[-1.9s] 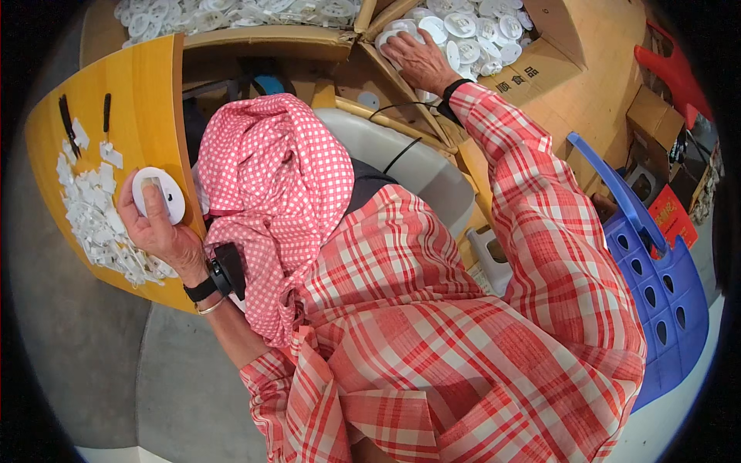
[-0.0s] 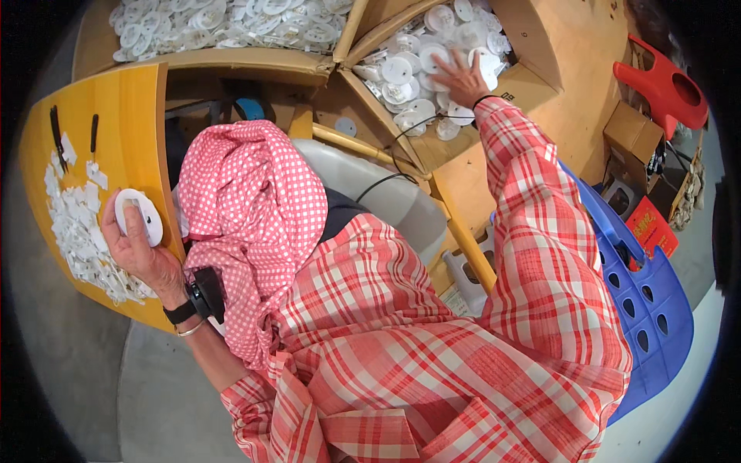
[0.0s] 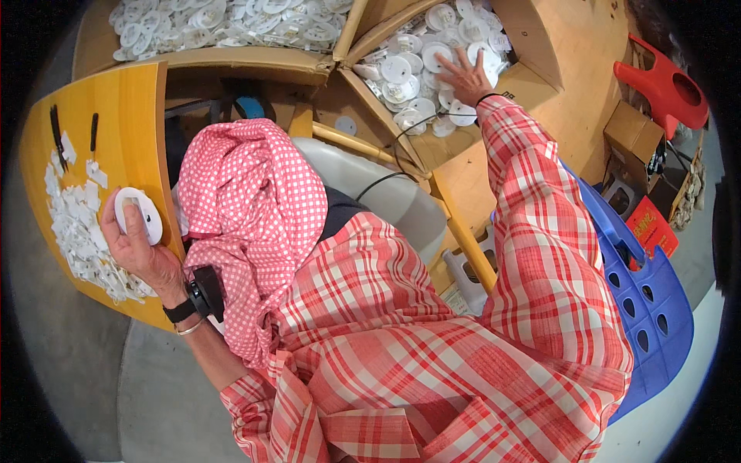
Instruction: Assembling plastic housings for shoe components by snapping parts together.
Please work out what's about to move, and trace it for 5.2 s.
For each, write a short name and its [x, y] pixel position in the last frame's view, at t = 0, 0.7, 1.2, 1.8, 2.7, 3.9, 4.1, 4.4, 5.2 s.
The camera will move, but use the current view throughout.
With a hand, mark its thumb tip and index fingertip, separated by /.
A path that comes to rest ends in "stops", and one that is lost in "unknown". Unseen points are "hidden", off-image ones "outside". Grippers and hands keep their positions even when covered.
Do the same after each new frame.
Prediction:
round white plastic housing: [139, 216] [144, 220] [175, 257] [179, 284] [160, 235] [176, 193] [170, 194] [160, 245] [157, 267]
left hand: [126, 205]/[118, 193] [131, 206]/[122, 194] [155, 246]/[140, 234] [156, 276]/[152, 264] [144, 220]/[133, 209] [168, 184]/[159, 171] [160, 189]/[153, 175] [150, 248]/[144, 226] [155, 298]/[149, 258]
right hand: [457, 88]/[440, 76] [372, 101]/[369, 95] [352, 144]/[352, 143] [359, 143]/[359, 140] [491, 91]/[497, 82] [401, 92]/[401, 85] [346, 56]/[345, 49] [170, 140]/[160, 135] [165, 229]/[136, 222]

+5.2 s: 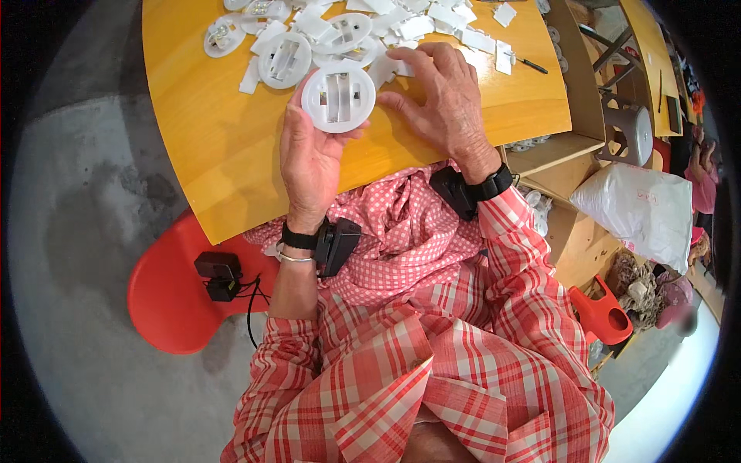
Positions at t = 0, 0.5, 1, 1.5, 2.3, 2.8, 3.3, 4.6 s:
round white plastic housing: [338, 97] [344, 100] [347, 107] [357, 91] [351, 100] stops
small white rectangular cover: [381, 72] [391, 81] [402, 91] [375, 89] [387, 99] [358, 94] stops
left hand: [285, 108]/[317, 75] [286, 108]/[322, 80] [280, 104]/[327, 80] [335, 112]/[333, 75] [303, 105]/[336, 71] [315, 102]/[335, 66] [318, 99]/[339, 68] [323, 101]/[333, 70]
right hand: [385, 96]/[398, 55] [385, 86]/[382, 70] [411, 83]/[400, 83] [387, 96]/[378, 101] [403, 100]/[398, 86] [385, 98]/[395, 92] [383, 97]/[391, 89] [375, 107]/[379, 94]

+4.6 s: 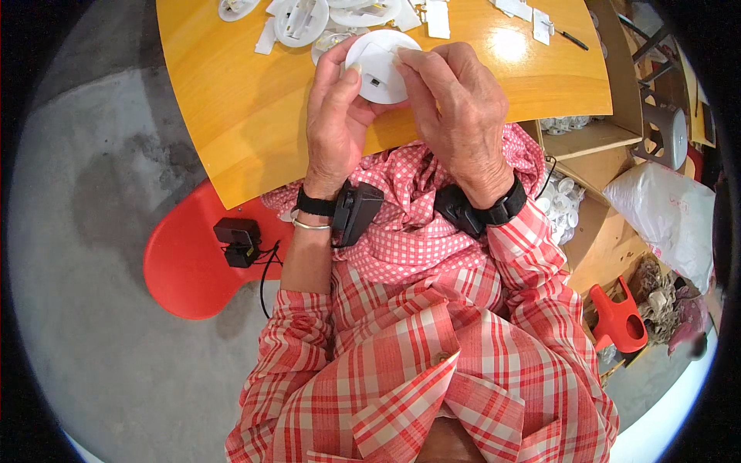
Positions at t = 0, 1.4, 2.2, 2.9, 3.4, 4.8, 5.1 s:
round white plastic housing: [383, 66] [402, 71] [406, 75] [398, 71] [397, 63] hidden hidden
round white plastic housing: [301, 20] [301, 20] [301, 20] [301, 20] [301, 20] [307, 29] [320, 59]
small white rectangular cover: [383, 60] [400, 67] [403, 69] [398, 66] [397, 57] hidden hidden
left hand: [348, 67]/[360, 35] [395, 77]/[386, 57] [400, 87]/[389, 55] [405, 67]/[385, 50] [396, 63]/[386, 46] [324, 34]/[283, 34] [323, 60]/[309, 47]
right hand: [407, 75]/[411, 62] [410, 59]/[424, 58] [405, 64]/[423, 63] [420, 65]/[420, 57] [409, 69]/[418, 48] [542, 209]/[536, 211] [596, 163]/[599, 158]

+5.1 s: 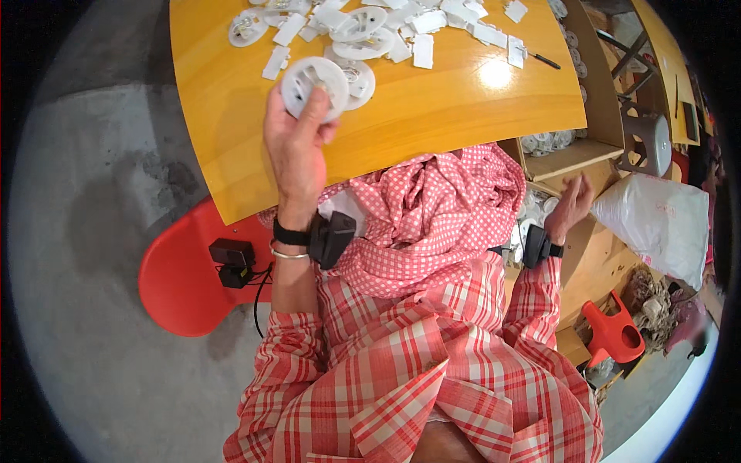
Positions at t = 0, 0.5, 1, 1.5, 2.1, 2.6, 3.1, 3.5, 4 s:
round white plastic housing: [315, 89] [377, 101] [381, 102] [374, 105] [389, 102] [377, 106] [381, 103] [382, 101] [377, 98]
small white rectangular cover: [424, 51] [424, 51] [424, 51] [424, 51] [424, 51] [424, 51] [424, 51] [423, 60] [445, 75]
left hand: [318, 90]/[305, 78] [373, 105]/[363, 76] [352, 102]/[345, 76] [342, 103]/[338, 82] [364, 107]/[354, 81] [366, 108]/[358, 84] [352, 100]/[365, 81] [345, 98]/[363, 77] [370, 108]/[362, 76]
right hand: [577, 179]/[580, 173] [422, 55]/[424, 27] [461, 77]/[473, 60] [492, 226]/[498, 225] [493, 195]/[501, 195] [497, 208]/[490, 202] [541, 109]/[542, 93] [435, 61]/[418, 34] [458, 76]/[459, 68]

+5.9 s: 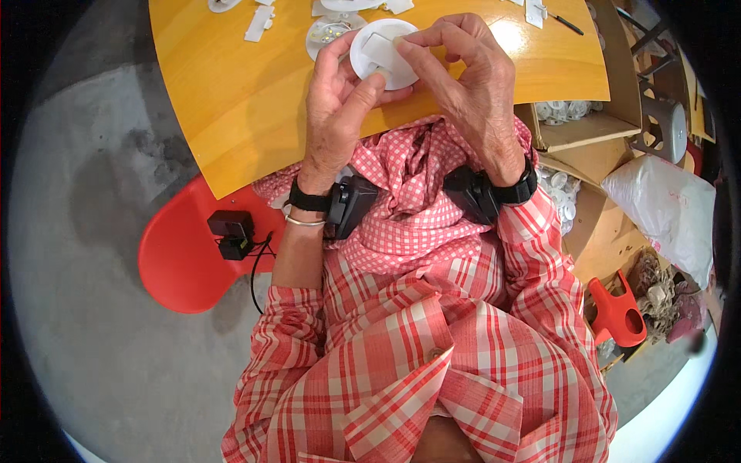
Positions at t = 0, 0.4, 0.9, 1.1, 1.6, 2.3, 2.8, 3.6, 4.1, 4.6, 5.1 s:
round white plastic housing: [387, 54] [380, 67] [386, 60] [389, 65] [397, 68] [388, 63] [394, 60] [398, 59] [498, 67] hidden hidden
small white rectangular cover: [383, 51] [382, 60] [386, 58] [389, 62] [395, 62] [389, 58] [395, 57] [399, 55] [499, 62] hidden hidden
small white rectangular cover: [259, 23] [259, 23] [259, 23] [259, 23] [259, 23] [259, 23] [259, 23] [259, 23] [259, 23] [271, 26] [277, 23]
left hand: [380, 75]/[363, 33] [374, 60]/[369, 36] [378, 58]/[369, 36] [389, 66]/[377, 38] [396, 77]/[379, 37] [391, 49]/[387, 43] [392, 48]/[385, 43] [394, 58]/[385, 36] [376, 48]/[368, 27] [284, 33]/[266, 27] [275, 38]/[268, 39]
right hand: [408, 53]/[413, 42] [399, 71]/[401, 46] [403, 67]/[413, 51] [407, 56]/[415, 51] [395, 56]/[417, 63] [418, 56]/[414, 48] [414, 64]/[416, 49] [417, 65]/[417, 46] [517, 81]/[515, 63] [565, 210]/[559, 216] [554, 209]/[554, 206]

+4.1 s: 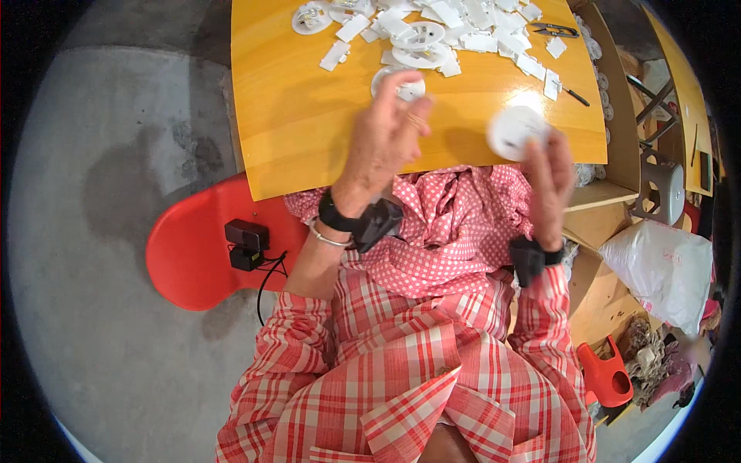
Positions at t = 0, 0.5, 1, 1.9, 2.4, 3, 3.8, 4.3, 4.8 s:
round white plastic housing: [397, 84] [397, 84] [397, 84] [397, 84] [397, 84] [401, 98] [428, 104] [437, 120] [441, 122]
small white rectangular cover: [335, 56] [337, 61] [346, 61] [425, 155] [455, 141] [469, 136] [452, 154] [462, 147] [464, 130]
left hand: [427, 102]/[421, 84] [346, 70]/[332, 60] [340, 73]/[333, 72] [421, 136]/[424, 142] [415, 108]/[392, 73] [360, 87]/[402, 83] [404, 117]/[416, 80] [394, 104]/[418, 83] [401, 99]/[443, 106]
right hand: [531, 146]/[532, 130] [561, 273]/[555, 279] [550, 272]/[551, 269] [440, 155]/[441, 134] [468, 140]/[466, 128] [481, 136]/[474, 125] [463, 148]/[449, 138] [475, 140]/[461, 138] [475, 122]/[466, 114]

